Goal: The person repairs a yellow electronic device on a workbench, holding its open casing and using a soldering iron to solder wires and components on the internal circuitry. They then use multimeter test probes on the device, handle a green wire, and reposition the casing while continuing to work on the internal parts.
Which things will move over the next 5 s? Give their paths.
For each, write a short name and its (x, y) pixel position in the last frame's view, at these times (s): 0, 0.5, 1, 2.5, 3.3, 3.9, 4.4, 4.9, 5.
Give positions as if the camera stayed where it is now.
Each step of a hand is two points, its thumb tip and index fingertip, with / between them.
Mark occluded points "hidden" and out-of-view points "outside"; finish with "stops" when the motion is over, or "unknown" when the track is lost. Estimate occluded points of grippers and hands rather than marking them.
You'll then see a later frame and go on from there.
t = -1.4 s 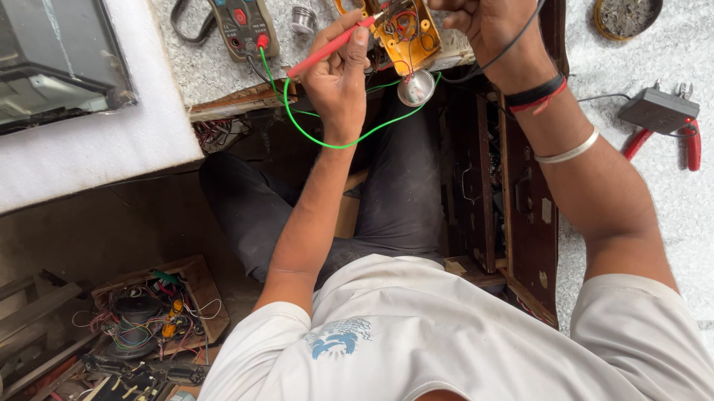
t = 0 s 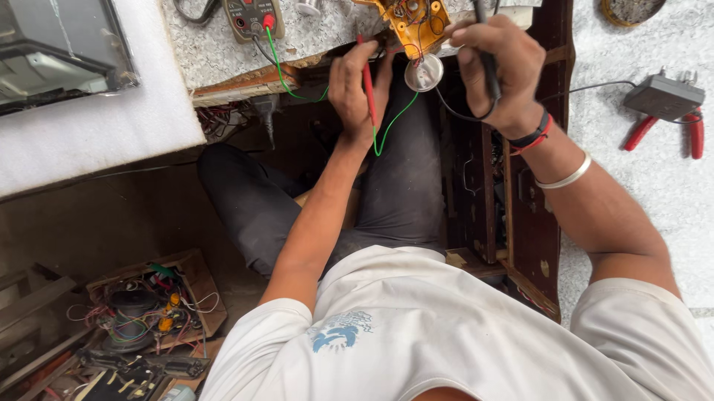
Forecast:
red test probe with green lead: (368, 85) (348, 121) (370, 126) (323, 108) (337, 112) (337, 112) (336, 162) (291, 154) (300, 151)
black test probe: (488, 56) (426, 75) (442, 76) (491, 51) (431, 64) (418, 74) (369, 100) (319, 101) (328, 100)
silver reflector cup: (424, 72) (408, 73) (415, 70) (419, 57) (410, 64) (417, 63) stops
left hand: (387, 56)/(372, 45) (379, 90)/(364, 83) (396, 86)/(383, 84) (349, 72)/(333, 69) (364, 74)/(348, 70) (359, 83)/(346, 75) (365, 136)/(363, 122) (313, 127)/(310, 116) (323, 124)/(319, 114)
right hand: (467, 39)/(463, 34) (393, 96)/(420, 88) (400, 79)/(429, 80) (440, 52)/(458, 49) (394, 82)/(416, 57) (394, 99)/(405, 77) (383, 149)/(345, 113) unknown

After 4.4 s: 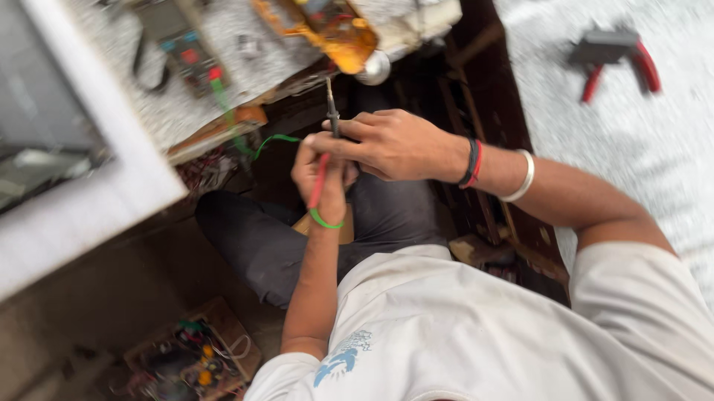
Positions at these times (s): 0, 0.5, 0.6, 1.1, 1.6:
red test probe with green lead: (319, 182) (277, 185) (284, 180) (286, 188) (286, 191)
black test probe: (332, 117) (291, 129) (299, 127) (298, 131) (296, 136)
black power adapter: (605, 47) (605, 47) (590, 52) (414, 101) (400, 79)
left hand: (339, 151)/(336, 138) (291, 155)/(286, 146) (300, 150)/(294, 141) (300, 155)/(297, 148) (297, 161)/(295, 154)

